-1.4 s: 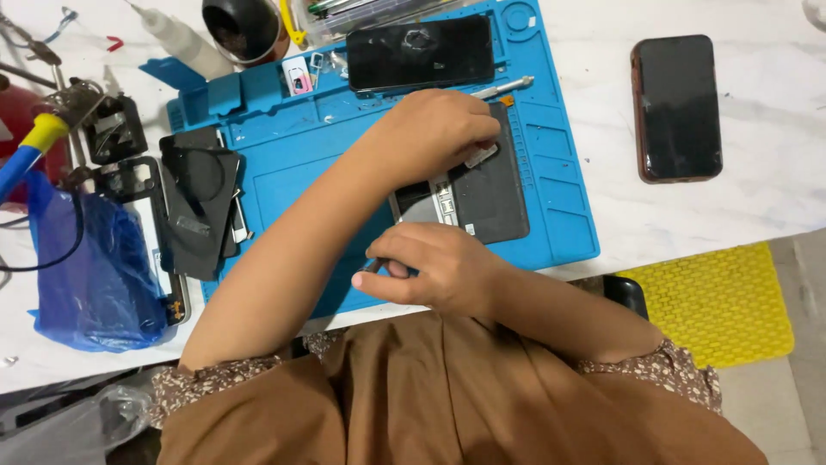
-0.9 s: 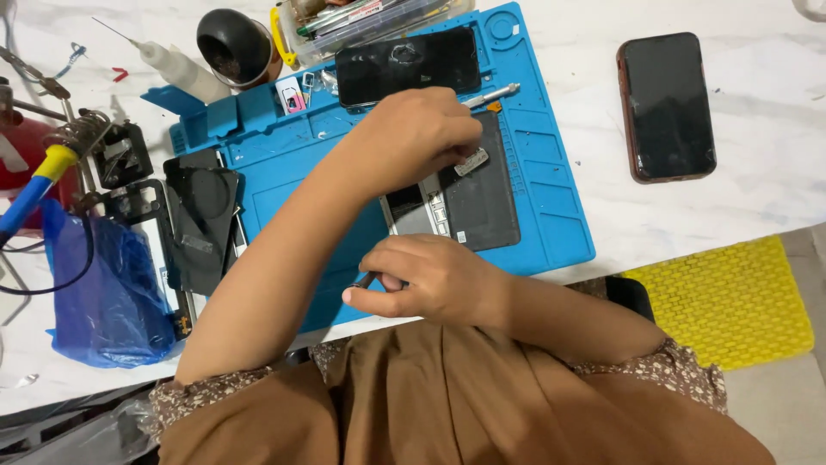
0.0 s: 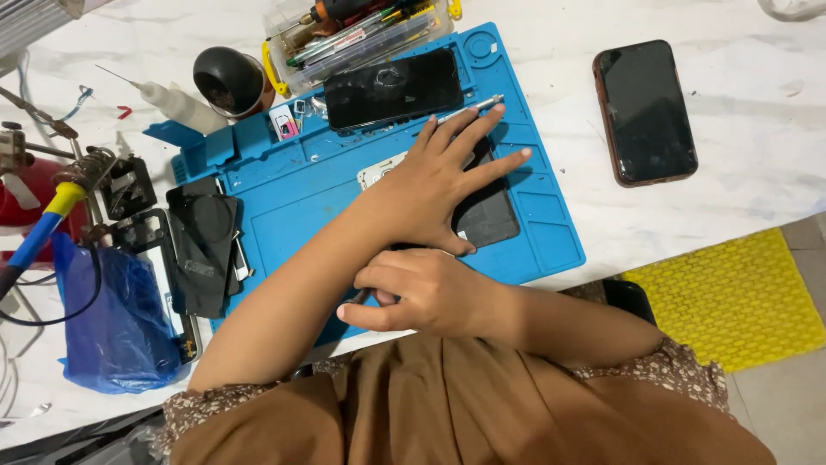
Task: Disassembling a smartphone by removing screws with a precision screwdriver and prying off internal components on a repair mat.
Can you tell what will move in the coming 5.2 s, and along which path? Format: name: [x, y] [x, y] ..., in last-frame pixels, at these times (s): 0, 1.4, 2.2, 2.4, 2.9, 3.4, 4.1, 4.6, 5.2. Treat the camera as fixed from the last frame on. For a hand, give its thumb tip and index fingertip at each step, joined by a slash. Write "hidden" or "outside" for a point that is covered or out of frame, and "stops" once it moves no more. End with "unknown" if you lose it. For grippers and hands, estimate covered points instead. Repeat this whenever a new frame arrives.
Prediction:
precision screwdriver: [363, 294] [360, 267] [335, 260] [339, 257] [356, 244] [342, 245] [343, 246] [346, 226] [343, 230]
opened white Samsung phone: [395, 194] [395, 194] [395, 194] [395, 194] [395, 194] [376, 189] stops
left hand: [471, 252]/[527, 156] [339, 171]/[370, 154] [313, 147]/[324, 155] [319, 152]/[334, 147] [329, 206]/[342, 206] [367, 241]/[362, 238] [368, 246]/[371, 228] [365, 246]/[360, 231] [366, 246]/[355, 234]
right hand: [369, 285]/[331, 312] [362, 266]/[327, 279] [344, 262]/[300, 262] [340, 271]/[305, 262] [354, 247]/[334, 242] [336, 254]/[314, 241] [341, 251]/[317, 234] [352, 230]/[328, 203] [345, 232]/[326, 212]

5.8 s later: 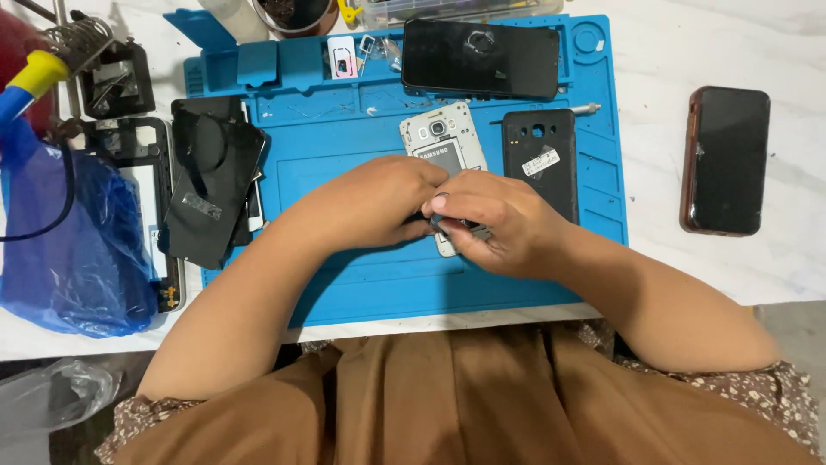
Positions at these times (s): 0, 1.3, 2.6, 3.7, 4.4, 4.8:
precision screwdriver: [436, 221] hidden [435, 253] [434, 242] [454, 233] [437, 220]
left hand: [431, 231]/[418, 222] [436, 234]/[423, 228] [431, 229]/[420, 225] [434, 230]/[424, 221] [444, 205]/[434, 206] [439, 204]/[437, 205]
right hand: [436, 219]/[424, 204] [437, 253]/[420, 244] [433, 265]/[432, 253] [432, 253]/[428, 241] [424, 253]/[462, 225] [426, 242]/[441, 219]

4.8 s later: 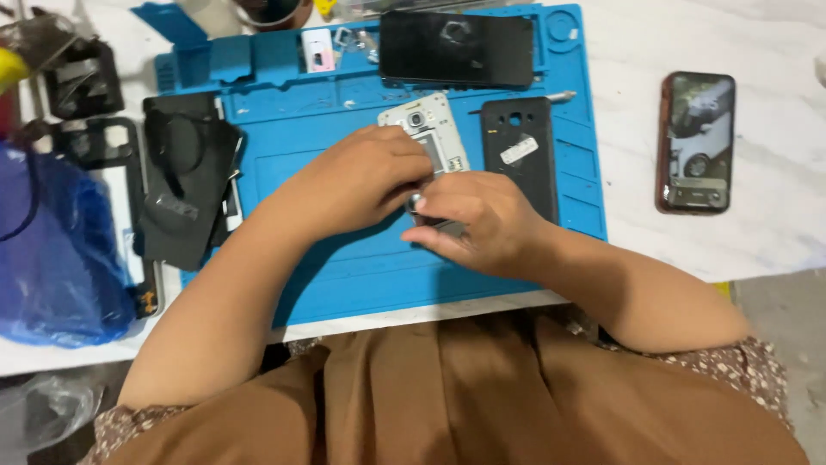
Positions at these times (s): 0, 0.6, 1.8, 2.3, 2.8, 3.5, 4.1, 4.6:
precision screwdriver: [414, 205] [420, 250] [413, 232] [418, 236] [415, 227] [410, 214] [407, 228] [405, 225]
left hand: [418, 193]/[415, 193] [423, 193]/[416, 191] [425, 191]/[420, 189] [421, 191]/[424, 189] [418, 186]/[422, 190] [412, 185]/[421, 190] [412, 200]/[406, 203] [401, 236]/[394, 231]
right hand: [405, 228]/[418, 204] [426, 243]/[414, 263] [426, 241]/[408, 246] [420, 243]/[406, 245] [422, 230]/[404, 224] [419, 230]/[398, 217] [410, 238]/[391, 218] [423, 243]/[396, 236]

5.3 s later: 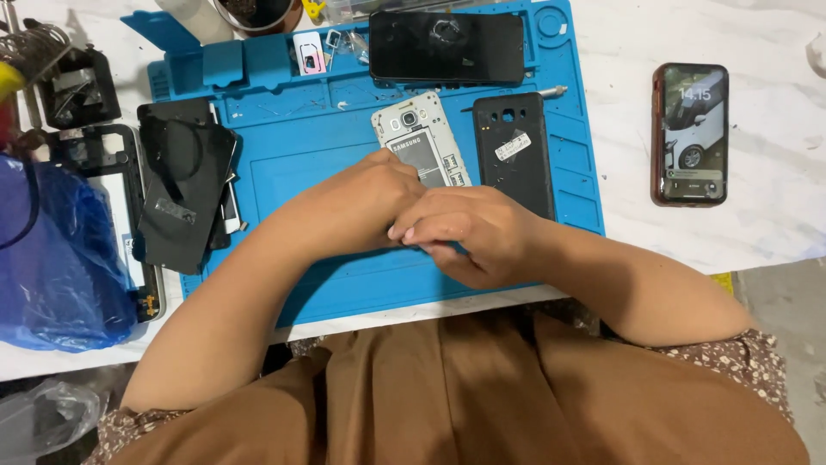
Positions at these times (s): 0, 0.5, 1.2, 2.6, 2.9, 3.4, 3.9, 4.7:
precision screwdriver: [407, 238] [472, 210] [563, 155] stops
left hand: [412, 239]/[395, 237] [414, 242]/[414, 242] [412, 232]/[409, 243] [408, 227]/[422, 247] [414, 231]/[421, 251] [410, 228]/[422, 245] [403, 229]/[418, 244] [398, 238]/[418, 263]
right hand: [418, 244]/[400, 240] [470, 222]/[486, 218] [585, 143]/[605, 117] [707, 173]/[692, 153] [724, 172]/[711, 144] [749, 166]/[723, 153] [750, 165]/[739, 136] [813, 142]/[770, 92]

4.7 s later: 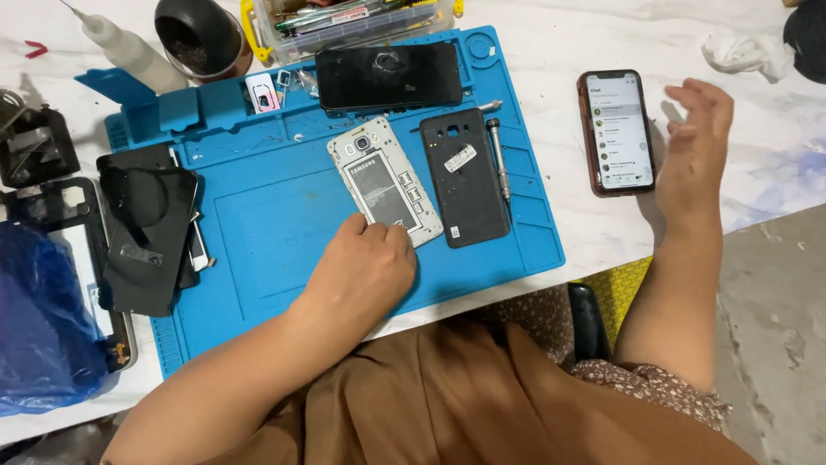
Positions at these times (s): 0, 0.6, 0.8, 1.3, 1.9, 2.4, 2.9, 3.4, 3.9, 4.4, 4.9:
left hand: [360, 256]/[381, 278] [354, 256]/[382, 262] [354, 256]/[379, 264] [360, 249]/[380, 258] [365, 250]/[381, 267] stops
right hand: [696, 129]/[664, 91] [734, 120]/[680, 110] [729, 121]/[674, 109] [703, 175]/[648, 153] [670, 206]/[627, 177] [660, 193]/[634, 154] [651, 166]/[629, 139] [700, 189]/[645, 166] [655, 197]/[617, 161] [689, 197]/[641, 165] [672, 195]/[635, 155]

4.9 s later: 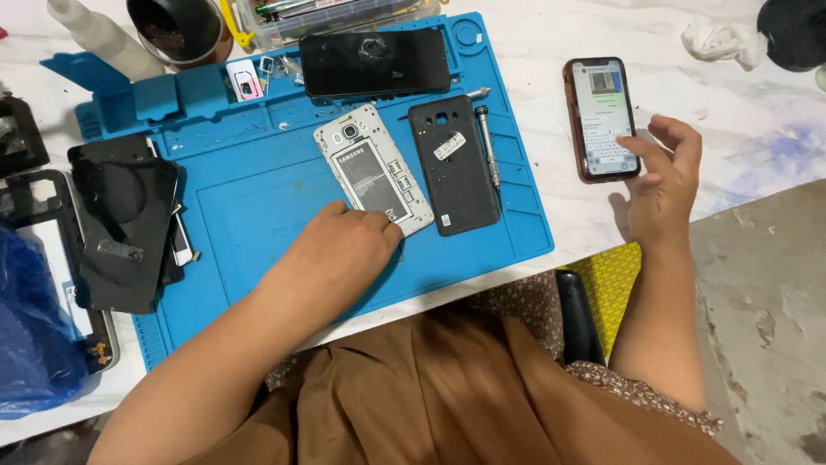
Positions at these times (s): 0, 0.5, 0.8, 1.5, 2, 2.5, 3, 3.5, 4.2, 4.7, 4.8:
left hand: [353, 248]/[372, 256] [357, 242]/[376, 253] [353, 236]/[366, 256] [350, 238]/[366, 256] [350, 243]/[368, 257] [352, 242]/[370, 249] [357, 228]/[373, 247] [426, 183]/[443, 178] [367, 234]/[395, 217] [363, 245]/[400, 222] [363, 241]/[400, 225]
right hand: [658, 177]/[620, 141] [645, 195]/[602, 162] [667, 187]/[619, 151] [660, 160]/[629, 132] [663, 167]/[639, 130] [660, 169]/[632, 138] [662, 167]/[631, 138] [658, 163]/[630, 137] [654, 163]/[627, 137] stops

